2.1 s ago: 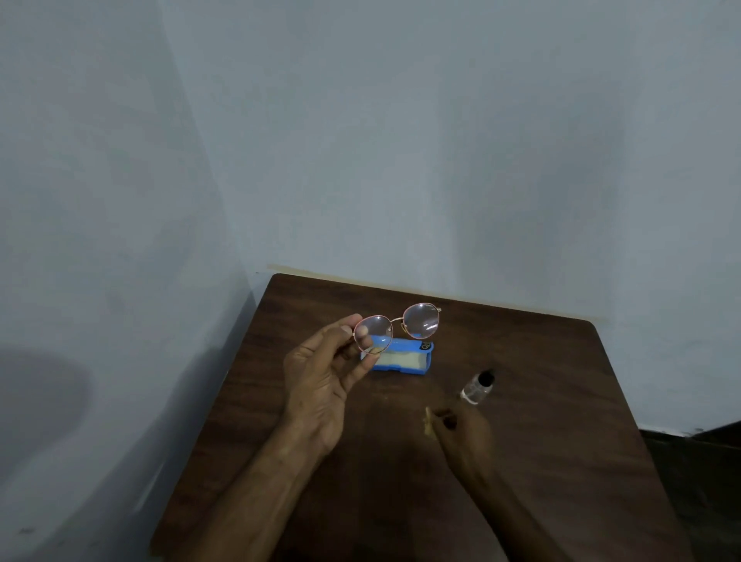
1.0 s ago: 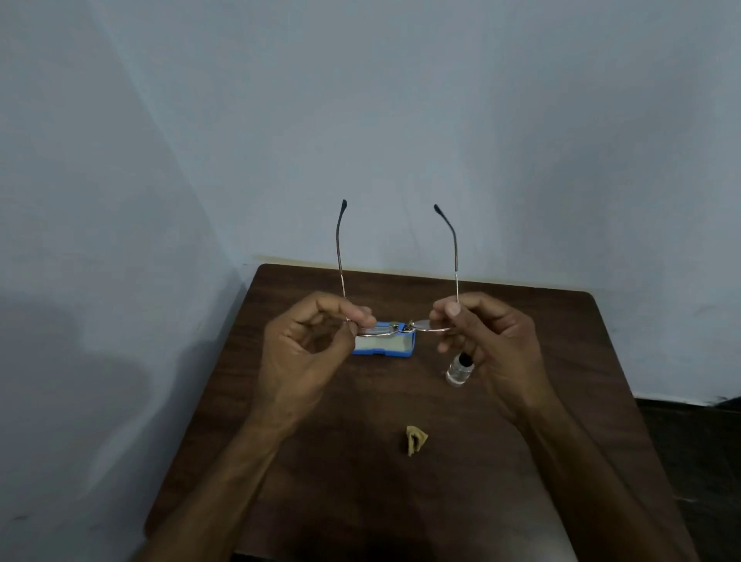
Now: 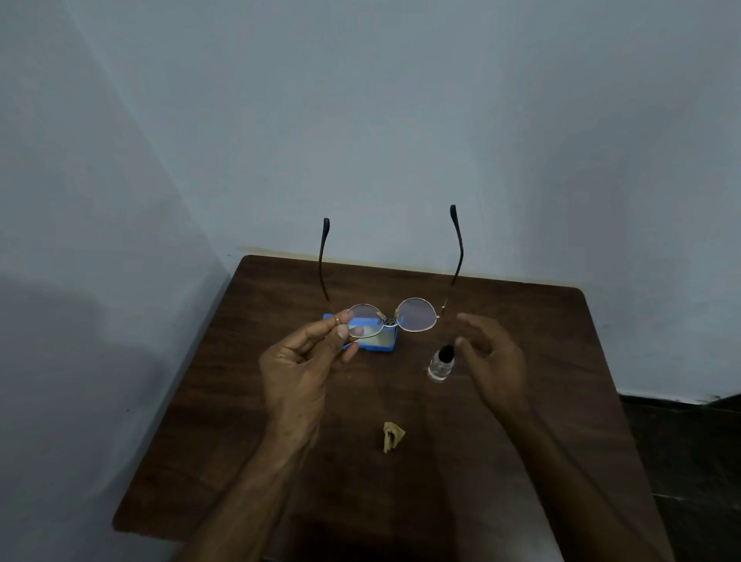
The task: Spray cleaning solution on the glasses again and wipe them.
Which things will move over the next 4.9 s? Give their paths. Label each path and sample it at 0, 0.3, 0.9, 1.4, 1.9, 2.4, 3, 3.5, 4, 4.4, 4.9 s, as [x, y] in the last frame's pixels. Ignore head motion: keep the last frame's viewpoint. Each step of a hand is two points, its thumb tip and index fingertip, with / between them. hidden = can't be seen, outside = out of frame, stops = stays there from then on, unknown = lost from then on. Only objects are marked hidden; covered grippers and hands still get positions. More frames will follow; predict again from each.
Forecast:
round wire-frame glasses: [391, 321] [389, 320] [358, 310] [344, 314] [310, 312] [283, 325] [271, 336] [283, 348] [301, 363] [301, 363] [311, 373]
clear spray bottle with black nozzle: [441, 364] [442, 363] [431, 366] [391, 367] [361, 345] [294, 372] [275, 381] [421, 413] [429, 407] stops
left hand: [343, 332]/[342, 313] [344, 331]/[342, 313] [317, 323]/[315, 307] [302, 323]/[299, 306] [268, 323]/[265, 306] [241, 339]/[240, 320] [228, 352]/[228, 330] [235, 359]/[236, 339] [254, 372]/[256, 353] [254, 372]/[254, 354] [263, 378]/[265, 361]
right hand: [463, 342]/[462, 318] [434, 372]/[445, 341] [435, 356]/[435, 315] [368, 348]/[383, 288] [341, 346]/[351, 288] [282, 387]/[277, 317] [264, 402]/[266, 326] [408, 414]/[420, 390] [421, 405]/[435, 391] [396, 440]/[445, 412] [380, 443]/[376, 438]

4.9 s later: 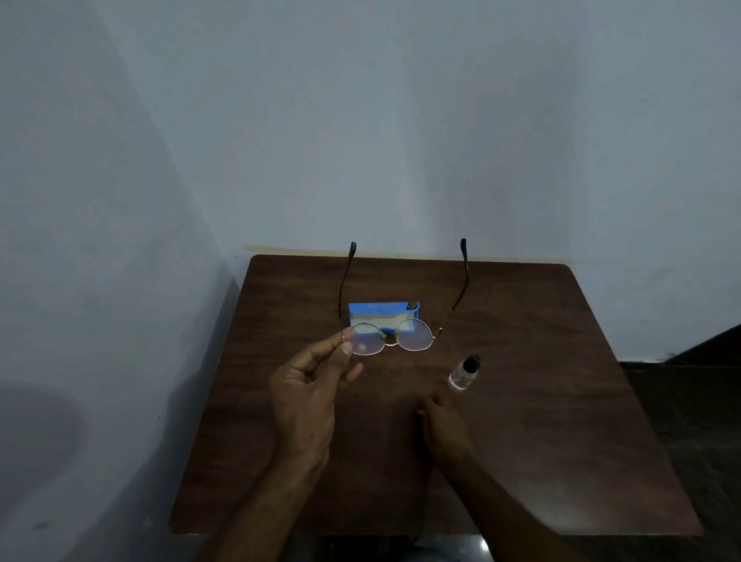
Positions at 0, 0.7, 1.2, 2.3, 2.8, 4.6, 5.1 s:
round wire-frame glasses: [390, 340] [377, 333] [370, 334] [386, 328] [374, 324] [360, 319] [366, 325]
small yellow cloth: [421, 413] [400, 317] [393, 319] [396, 304] [383, 336] [372, 295] [401, 302]
left hand: [346, 349]/[346, 333] [339, 352]/[327, 328] [333, 352]/[321, 329] [348, 351]/[339, 331] [340, 347]/[330, 327] [331, 344]/[322, 322] unknown
right hand: [423, 412]/[417, 410] [399, 323]/[395, 321] [391, 331]/[391, 319] [405, 327]/[401, 271] [371, 353]/[380, 294] [378, 303]/[375, 293] [399, 304]/[400, 307]

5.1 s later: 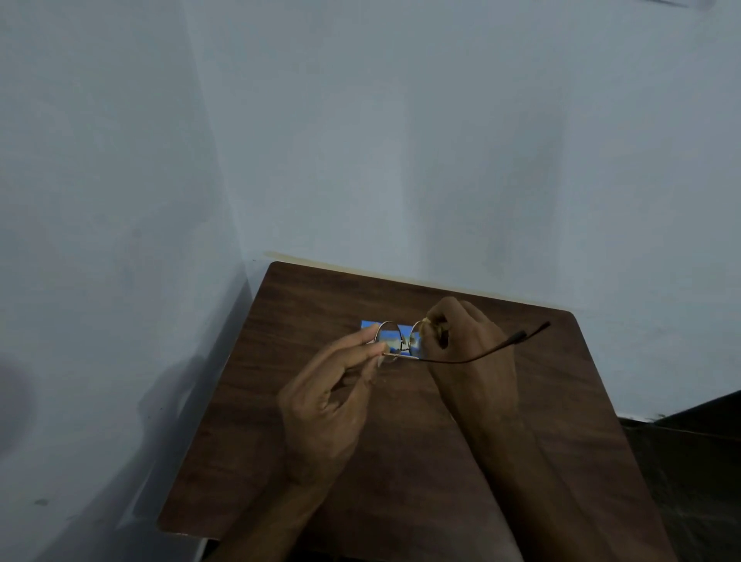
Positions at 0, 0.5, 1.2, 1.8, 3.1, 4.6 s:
round wire-frame glasses: [403, 343] [407, 349] [406, 355] [418, 360] [441, 380] [452, 383]
small yellow cloth: [431, 326] [414, 323] [409, 348] [422, 379] [453, 369] [429, 356]
right hand: [431, 327]/[433, 330] [423, 325]/[426, 326] [415, 369]/[417, 351] [440, 389]/[439, 386] [456, 384]/[464, 388] [438, 366]/[438, 359]

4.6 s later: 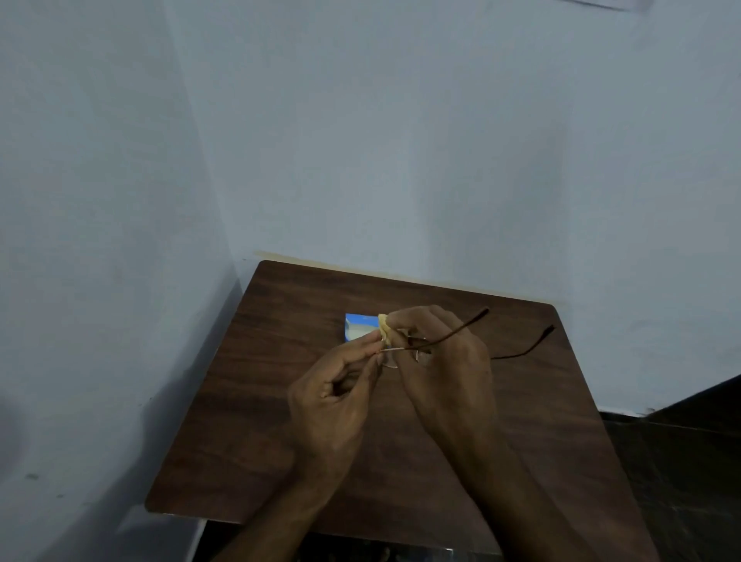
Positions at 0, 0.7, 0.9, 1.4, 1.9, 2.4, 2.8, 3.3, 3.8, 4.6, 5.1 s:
round wire-frame glasses: [409, 352] [414, 356] [414, 364] [418, 356] [421, 353] [417, 347] [416, 333] [411, 308] [420, 300] [432, 297] [434, 291]
small yellow cloth: [386, 327] [387, 335] [393, 366] [414, 359] [397, 344] [400, 346] [436, 329] [416, 316] [435, 297] [430, 290] [438, 298]
left hand: [378, 360]/[372, 336] [381, 369]/[378, 346] [381, 370]/[376, 351] [392, 367]/[384, 350] [393, 368]/[386, 348] [390, 363]/[384, 344] [381, 347]/[377, 331] [384, 320]/[378, 309] [393, 316]/[385, 304] [404, 311]/[399, 300] [404, 310]/[402, 296]
right hand: [395, 336]/[394, 329] [392, 344]/[394, 334] [393, 368]/[393, 363] [408, 373]/[415, 363] [403, 359]/[405, 353] [408, 352]/[404, 349] [442, 339]/[445, 335] [420, 326]/[421, 316] [438, 304]/[440, 299] [434, 307]/[436, 292] [441, 318]/[446, 302]

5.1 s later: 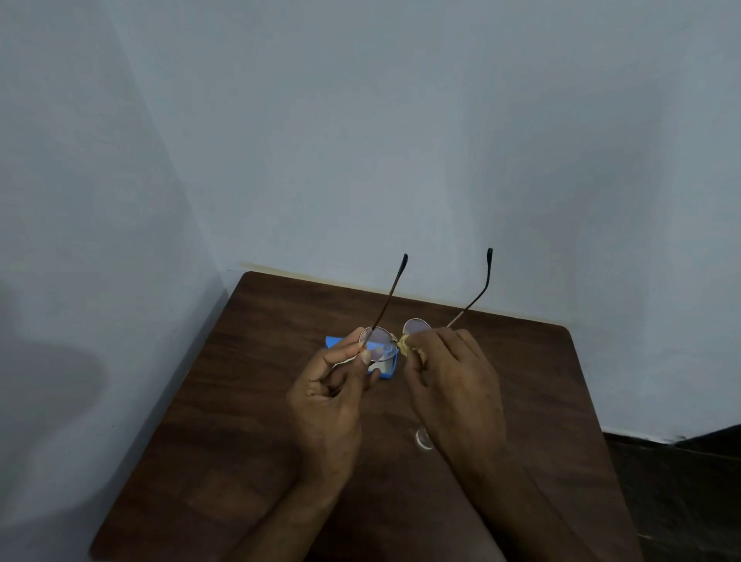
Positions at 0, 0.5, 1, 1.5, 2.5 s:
round wire-frame glasses: [398, 341] [410, 336] [416, 345] [415, 355] [415, 372]
small yellow cloth: [406, 346] [423, 356] [441, 337] [426, 343] [456, 445]
left hand: [362, 362]/[359, 346] [371, 356]/[368, 342] [377, 369]/[372, 353] [380, 375]/[372, 360] [376, 383]/[371, 372]
right hand: [409, 370]/[414, 353] [419, 363]/[420, 349] [436, 372]/[451, 342] [434, 350]/[432, 335] [453, 442]/[454, 448]

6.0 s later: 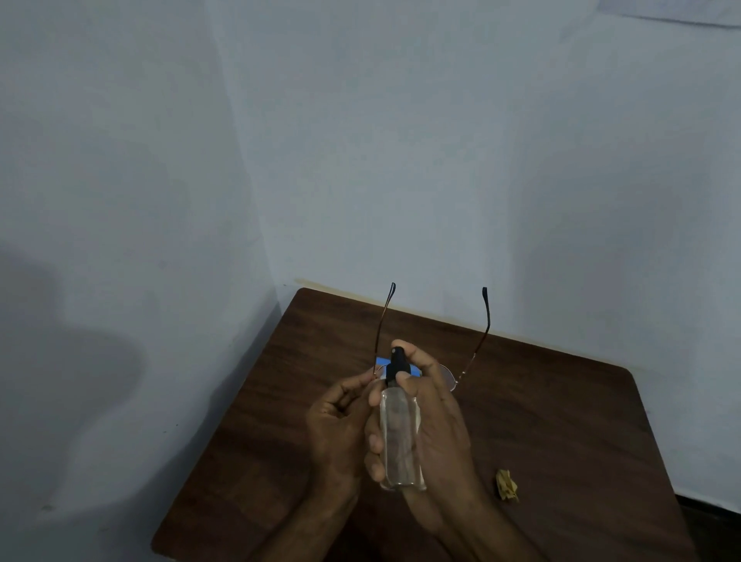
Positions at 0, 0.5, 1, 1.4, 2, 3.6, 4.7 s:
round wire-frame glasses: hidden [394, 367] [395, 370] [400, 374] [405, 378] [458, 422] [474, 435]
small yellow cloth: [506, 486] [506, 486] [506, 486] [506, 486] [506, 486] [506, 486] [528, 456]
clear spray bottle with black nozzle: hidden [465, 438] [451, 434] [452, 431] [474, 418] [479, 484] [479, 486]

